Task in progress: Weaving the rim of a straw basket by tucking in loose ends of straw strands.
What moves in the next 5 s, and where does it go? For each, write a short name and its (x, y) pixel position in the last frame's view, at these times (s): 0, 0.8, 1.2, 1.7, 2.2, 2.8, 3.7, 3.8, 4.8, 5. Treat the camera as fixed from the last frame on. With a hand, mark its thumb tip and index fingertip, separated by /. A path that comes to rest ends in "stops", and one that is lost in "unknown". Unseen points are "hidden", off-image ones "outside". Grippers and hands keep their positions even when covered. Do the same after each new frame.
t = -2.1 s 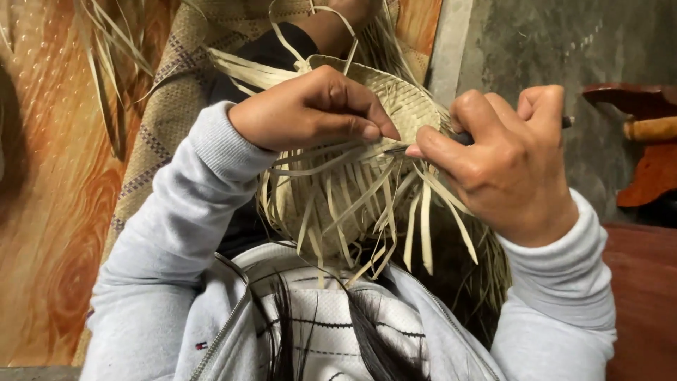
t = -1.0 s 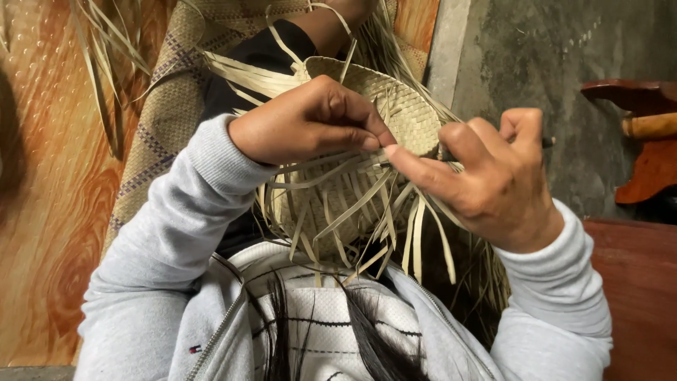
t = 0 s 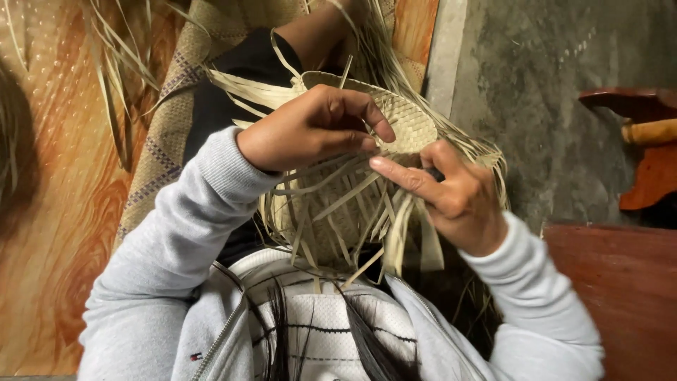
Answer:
woven straw basket: (352, 169) (348, 161) (351, 160) (351, 160) (351, 164) (343, 161) (322, 157) (320, 158) (306, 148) (313, 149)
black-handled weaving awl: (436, 175) (423, 207) (408, 210) (399, 208) (394, 212) (394, 209) (400, 192) (399, 192) (394, 174) (383, 169)
left hand: (369, 147)/(388, 142) (360, 166)/(368, 133) (360, 155)/(366, 145) (358, 158)/(367, 131) (360, 166)/(359, 150) (344, 116)/(362, 113) (323, 173)/(315, 157) (321, 177)/(312, 154) (304, 199)/(299, 151) (294, 179)/(297, 165)
right hand: (411, 169)/(376, 163) (394, 199)/(400, 201) (380, 202)/(384, 200) (377, 200)/(384, 197) (373, 210)/(372, 198) (365, 203)/(370, 200) (369, 180)/(370, 185) (368, 179)/(369, 184) (374, 165)/(367, 159) (384, 193)/(375, 187)

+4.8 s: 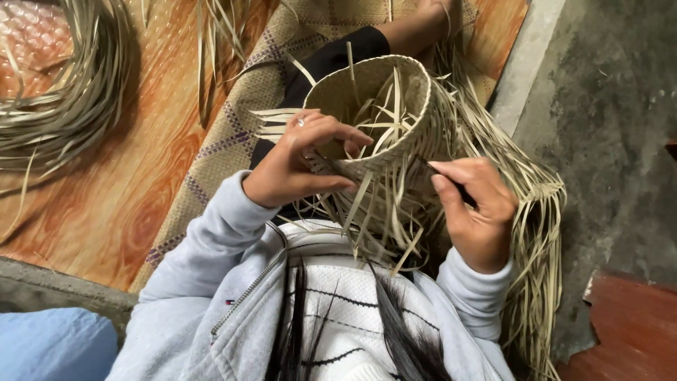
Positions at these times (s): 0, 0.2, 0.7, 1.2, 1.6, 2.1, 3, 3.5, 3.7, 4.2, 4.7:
woven straw basket: (376, 143) (381, 146) (398, 132) (402, 131) (402, 132) (402, 127) (397, 127) (402, 127) (400, 127) (402, 129) (408, 134)
black-handled weaving awl: (455, 185) (445, 179) (422, 163) (427, 152) (423, 154) (419, 147) (418, 146) (417, 146) (414, 146) (413, 148) (414, 155)
left hand: (362, 190)/(368, 144) (357, 170)/(363, 158) (396, 140)/(399, 127) (398, 137)/(401, 127) (398, 135)/(404, 131) (404, 135)/(407, 139) (407, 157)/(402, 135) (401, 131)/(393, 145) (401, 132)/(388, 150) (400, 122)/(391, 144) (406, 131)/(401, 150)
right hand: (437, 173)/(431, 166) (440, 202)/(433, 194) (436, 174)/(431, 160) (444, 161)/(437, 152) (443, 163)/(434, 153) (437, 157)/(429, 149) (451, 162)/(430, 139) (448, 156)/(429, 140) (435, 154)/(421, 144) (434, 157)/(420, 148) (421, 157)/(417, 158)

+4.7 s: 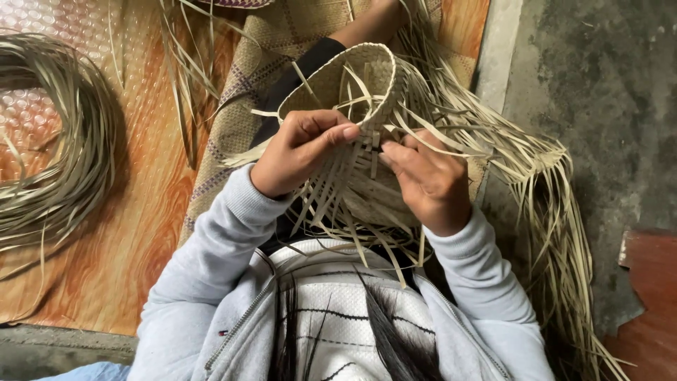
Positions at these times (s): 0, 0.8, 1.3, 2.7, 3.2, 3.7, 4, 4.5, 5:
woven straw basket: (358, 132) (381, 124) (386, 140) (356, 130) (358, 130) (355, 132) (356, 132) stops
black-handled weaving awl: (378, 149) (403, 151) (401, 159) (340, 149) (327, 155) (333, 157) (333, 157) (337, 158) (342, 154)
left hand: (353, 131)/(355, 150) (387, 86)/(436, 94) (340, 134)/(362, 125) (326, 146)/(317, 136) (319, 146)/(313, 139) (322, 151)/(321, 144) (321, 150)/(321, 145) (324, 145)/(325, 144) (323, 125)/(331, 138)
right hand: (385, 150)/(381, 152) (411, 157)/(402, 150) (409, 165)/(400, 156) (345, 156)/(337, 145) (334, 162)/(331, 150) (335, 165)/(331, 151) (336, 166)/(333, 152) (339, 167)/(337, 153) (345, 160)/(343, 148)

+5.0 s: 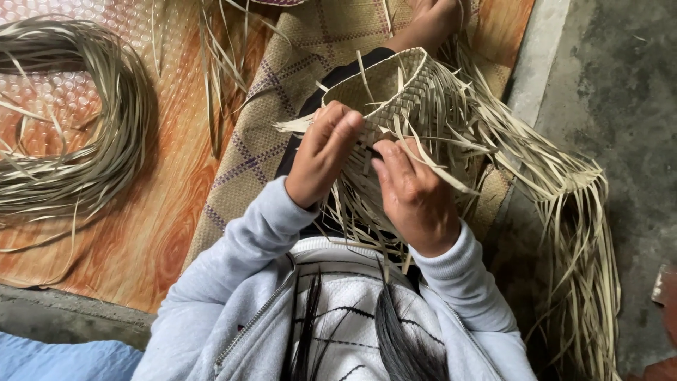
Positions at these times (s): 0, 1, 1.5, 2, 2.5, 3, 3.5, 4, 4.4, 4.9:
woven straw basket: (395, 129) (396, 131) (396, 130) (397, 131) (395, 127) (398, 130) (393, 125) (392, 123) (387, 125) (373, 125)
left hand: (357, 120)/(363, 134) (360, 140)/(359, 127) (343, 151)/(350, 138) (329, 157)/(337, 150) (331, 119)/(335, 116) (324, 120)/(325, 106) (327, 138)/(313, 140) (344, 163)/(342, 148) (339, 149)/(333, 134) (336, 149)/(330, 147)

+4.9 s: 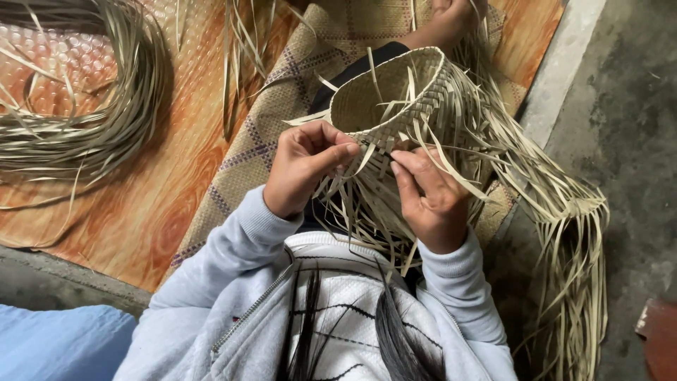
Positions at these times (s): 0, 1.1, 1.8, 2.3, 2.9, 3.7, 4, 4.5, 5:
black-handled weaving awl: (389, 156) (397, 150) (395, 152) (400, 151) (403, 151) (400, 152) (399, 154) (417, 163) (421, 164)
left hand: (360, 148)/(352, 145) (367, 142)/(361, 139) (374, 143)/(364, 132) (372, 144)/(371, 132) (388, 143)/(376, 127) (373, 148)/(372, 139) (373, 149)/(371, 144) (378, 153)/(375, 147) (380, 155)/(374, 153)
right hand: (392, 162)/(389, 157) (397, 156)/(397, 151) (398, 157)/(397, 155) (399, 156)/(399, 153) (404, 157)/(404, 154) (404, 156)/(403, 154) (401, 157)/(400, 156) (405, 163)/(405, 162) (407, 164)/(408, 164)

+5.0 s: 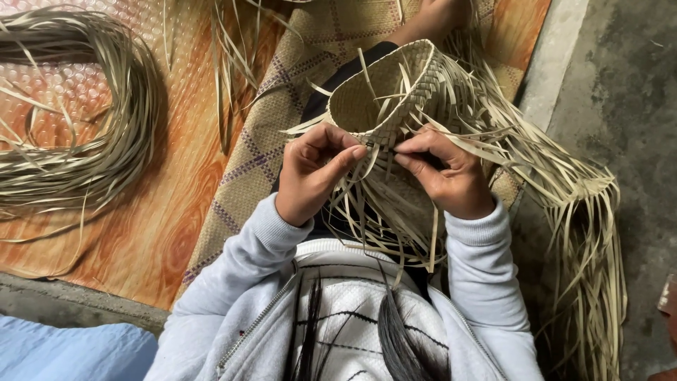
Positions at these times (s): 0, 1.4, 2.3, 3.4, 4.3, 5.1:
woven straw basket: (396, 125) (404, 127) (406, 129) (404, 130) (399, 127) (411, 128)
black-handled weaving awl: (410, 156) (395, 156) hidden (442, 172) (420, 167) (418, 164)
left hand: (366, 151)/(360, 150) (377, 156)/(365, 133) (370, 159)/(358, 167) (381, 162)/(373, 170) (379, 167)/(371, 159) (383, 155)/(377, 155)
right hand: (395, 157)/(396, 157) (409, 159)/(397, 161) (421, 167)/(395, 163) (418, 163)/(417, 165) (396, 158)/(400, 155) (400, 160)/(404, 162)

